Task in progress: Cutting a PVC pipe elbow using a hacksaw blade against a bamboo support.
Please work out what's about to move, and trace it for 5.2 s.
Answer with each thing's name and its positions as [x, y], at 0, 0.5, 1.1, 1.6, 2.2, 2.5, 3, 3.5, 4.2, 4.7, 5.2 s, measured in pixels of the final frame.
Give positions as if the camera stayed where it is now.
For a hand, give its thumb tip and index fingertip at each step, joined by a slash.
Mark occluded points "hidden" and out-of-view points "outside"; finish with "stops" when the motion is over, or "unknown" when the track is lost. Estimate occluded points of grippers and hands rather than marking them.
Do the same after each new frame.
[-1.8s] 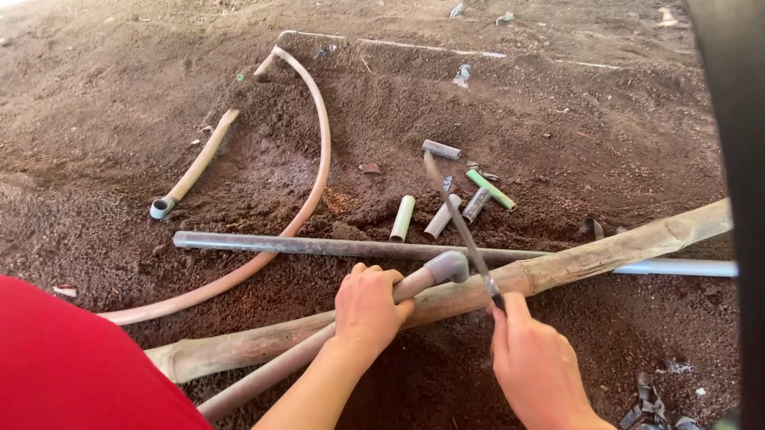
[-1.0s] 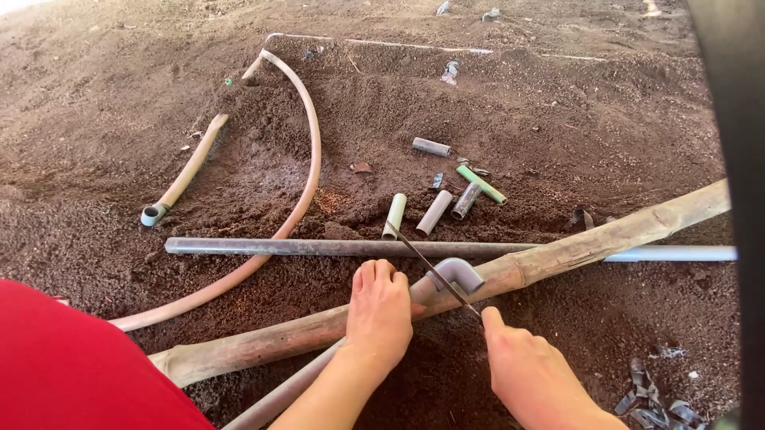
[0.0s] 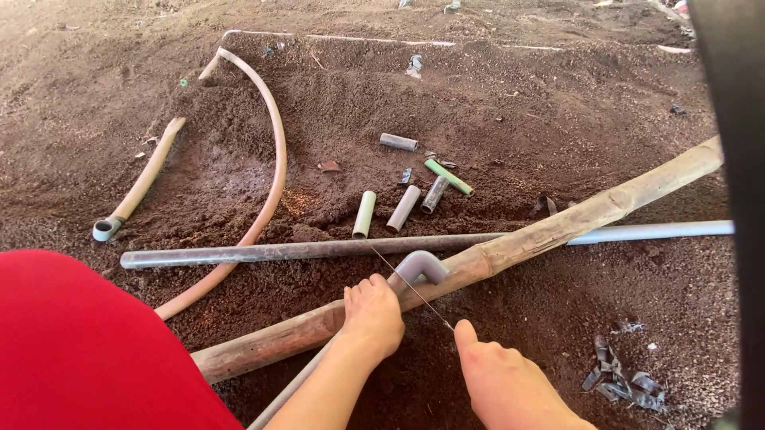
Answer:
saw blade with black handle: [416, 291] [408, 282] [407, 279] [414, 286] [413, 286] [387, 263] [395, 271] [412, 285] [402, 277] [415, 290] [412, 287]
gray PVC pipe with elbow: [323, 355] [392, 291] [394, 288] [394, 287] [329, 352] stops
left hand: [388, 324]/[378, 288] [390, 318]/[375, 297] [378, 316]/[375, 294] [374, 315]/[376, 295] stops
right hand: [501, 385]/[466, 343] [494, 351]/[466, 340] [463, 371]/[466, 323] [456, 387]/[474, 335] [467, 391]/[480, 347] [454, 321]/[433, 312] [472, 335]/[447, 325] [482, 396]/[478, 347] [490, 343]/[456, 326] [481, 409]/[478, 342] [488, 391]/[469, 332]

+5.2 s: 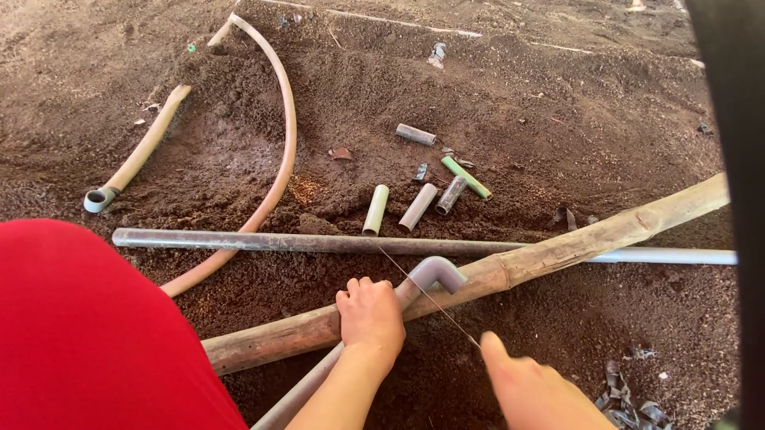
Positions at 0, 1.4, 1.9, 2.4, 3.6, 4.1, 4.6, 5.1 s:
saw blade with black handle: [432, 300] [427, 297] [436, 305] [442, 313] [439, 307] [443, 308] [437, 306] [434, 302]
right hand: [510, 425]/[490, 355] [533, 398]/[484, 345] outside/[500, 358] [530, 403]/[485, 350] [557, 403]/[512, 373] [524, 396]/[516, 383] [489, 429]/[501, 385] [485, 416]/[496, 377]

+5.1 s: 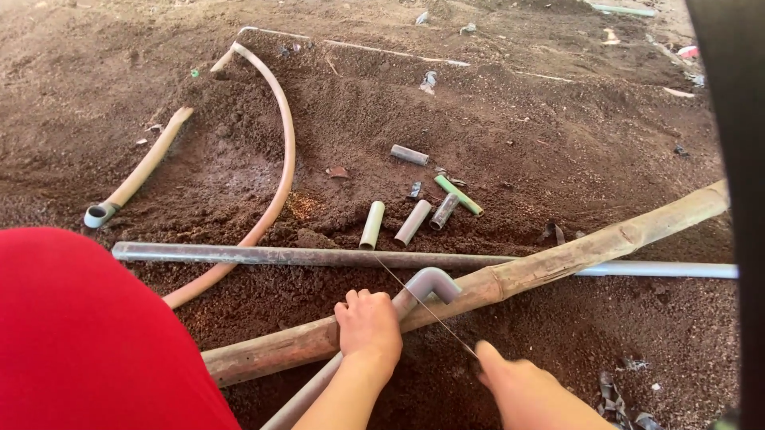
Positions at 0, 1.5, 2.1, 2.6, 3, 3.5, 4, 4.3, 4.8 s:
saw blade with black handle: [429, 311] [405, 289] [419, 302] [428, 304] [410, 288] [387, 272] [391, 272] [421, 296] [424, 301]
right hand: [480, 422]/[490, 383] [463, 348]/[456, 348] [475, 368]/[483, 369] outside/[473, 320] [520, 374]/[434, 300] [489, 346]/[417, 292] [490, 352]/[416, 295] [558, 387]/[456, 319] [554, 397]/[464, 325]

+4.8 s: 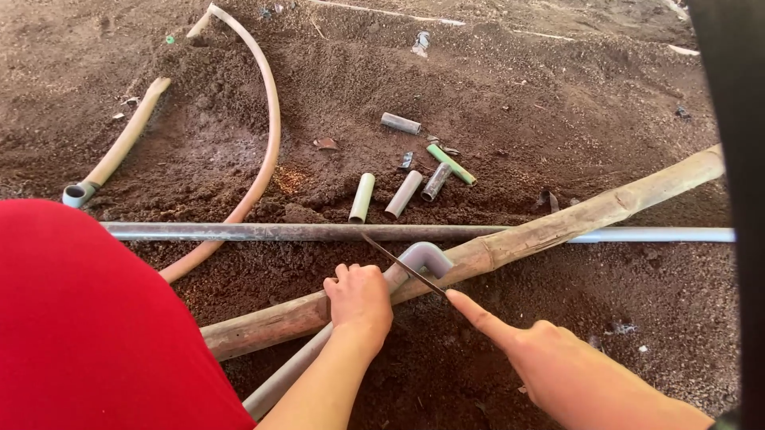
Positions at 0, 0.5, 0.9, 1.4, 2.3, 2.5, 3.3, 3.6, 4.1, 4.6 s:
saw blade with black handle: [412, 272] [418, 274] [386, 252] [381, 250] [415, 163] [409, 262] [416, 266] [415, 280] [430, 292] [425, 286]
gray PVC pipe with elbow: [320, 342] [321, 340] [322, 340] [323, 342] [326, 342] [325, 342] [306, 362] [307, 360] [323, 345] [318, 352]
left hand: [366, 300]/[371, 286] [367, 299]/[372, 283] [369, 300]/[373, 285] [369, 296]/[373, 284] [369, 294]/[374, 284] [368, 300]/[373, 286] [384, 303]/[377, 288] [384, 304]/[376, 290] [382, 325]/[367, 274] [398, 316]/[370, 284]
right hand: [541, 364]/[452, 295] [558, 377]/[461, 298] [480, 324]/[417, 271] [465, 312]/[408, 264] [483, 268]/[474, 247] [468, 332]/[468, 335] [472, 339]/[482, 347] [476, 347]/[488, 349] [540, 378]/[514, 360] [582, 405]/[471, 308]

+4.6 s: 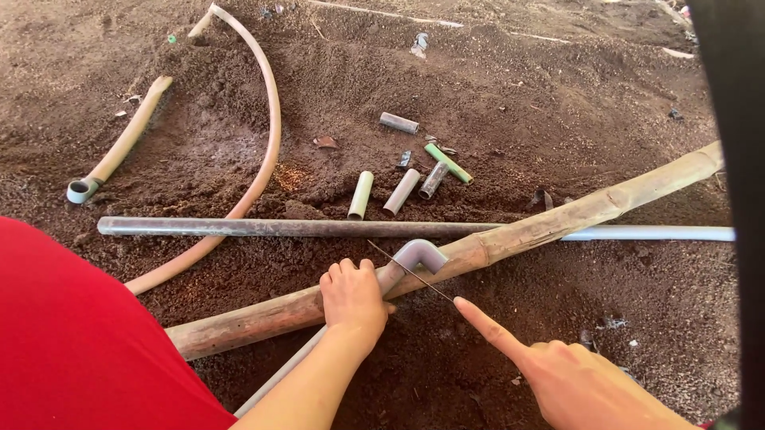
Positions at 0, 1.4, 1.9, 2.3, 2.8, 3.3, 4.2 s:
saw blade with black handle: [418, 277] [398, 263] [406, 270] [400, 264] [377, 246] [372, 244] [398, 264]
left hand: [394, 309]/[366, 278] [359, 292]/[366, 281] stops
right hand: [566, 387]/[462, 298] [509, 350]/[435, 289] [521, 386]/[448, 300] [503, 355]/[432, 290] [477, 325]/[404, 271] [479, 326]/[400, 268] [493, 350]/[437, 287]

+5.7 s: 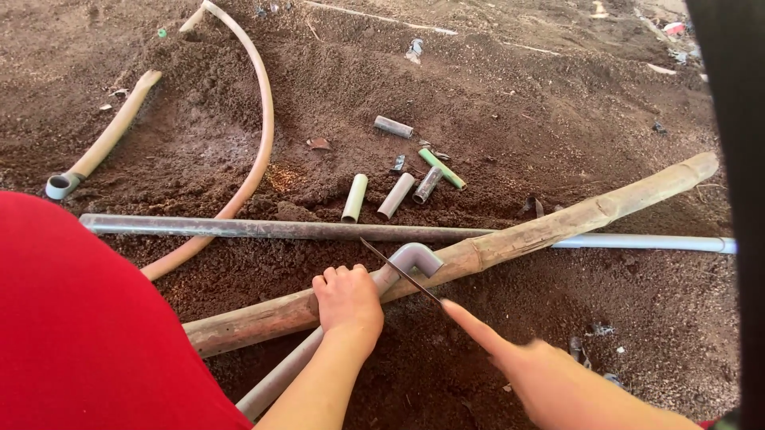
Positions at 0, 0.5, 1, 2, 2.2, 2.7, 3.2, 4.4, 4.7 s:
saw blade with black handle: [409, 277] [395, 265] [453, 321] [439, 114] [440, 278] [461, 215] [431, 220] [441, 255] [433, 280]
gray PVC pipe with elbow: [312, 344] [311, 343] [312, 345] [276, 349] [279, 356] [402, 316] [391, 319] [301, 323] [307, 328]
left hand: [358, 292]/[361, 284] [357, 291]/[360, 283] [363, 304]/[364, 283] [353, 284]/[341, 266] [363, 298]/[341, 263] [401, 341]/[389, 317] [413, 337]/[385, 336] [403, 290]/[390, 271] [399, 306]/[385, 276]
right hand: [534, 384]/[450, 304] [501, 365]/[430, 292] [513, 390]/[511, 353] [470, 271]/[462, 275] [456, 314]/[469, 329] [468, 248]/[467, 297] [428, 269]/[456, 306] [474, 331]/[460, 340] [481, 355]/[486, 344]

